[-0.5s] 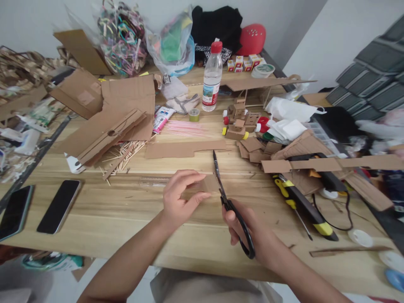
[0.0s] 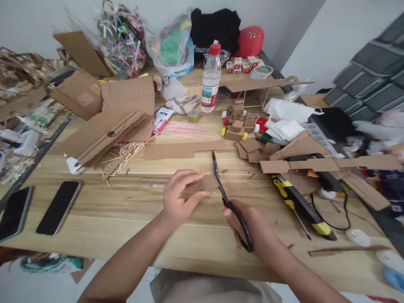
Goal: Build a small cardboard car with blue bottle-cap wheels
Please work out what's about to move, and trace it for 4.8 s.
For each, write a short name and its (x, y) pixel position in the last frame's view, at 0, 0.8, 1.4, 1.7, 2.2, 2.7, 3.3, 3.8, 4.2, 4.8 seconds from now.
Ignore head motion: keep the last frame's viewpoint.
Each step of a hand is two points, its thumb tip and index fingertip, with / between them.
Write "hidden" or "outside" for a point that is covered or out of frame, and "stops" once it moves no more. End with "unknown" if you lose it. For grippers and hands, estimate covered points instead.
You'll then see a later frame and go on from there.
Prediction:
black-handled scissors: (230, 210) (272, 204) stops
small cardboard piece: (209, 182) (203, 182) (201, 182) (203, 188) (206, 191) (207, 191) (201, 183) (200, 185) (200, 184) (203, 181)
small cardboard piece: hidden hidden (215, 189) (217, 191) (214, 192) (214, 192) (218, 186) (219, 185) (219, 186) (222, 180)
black marker pen: (214, 162) (214, 162) (214, 162) (214, 162) (214, 162) (214, 162) (214, 162) (221, 168) (222, 165) (222, 165)
left hand: (208, 191)/(204, 178) (199, 174)/(199, 168) (211, 189)/(210, 177) (207, 197)/(206, 187) (209, 197)/(209, 188) (209, 196)/(210, 188) (203, 188)/(205, 180) (202, 189)/(203, 181) (201, 188)/(202, 182) (214, 188)/(206, 167)
right hand: (217, 203)/(228, 220) (208, 187)/(207, 189) (220, 190)/(216, 194) (220, 196)/(213, 194) (212, 196)/(208, 194) (213, 196)/(208, 193) (219, 190)/(213, 186) (218, 190)/(213, 186) (216, 189)/(211, 187) (215, 184)/(213, 180)

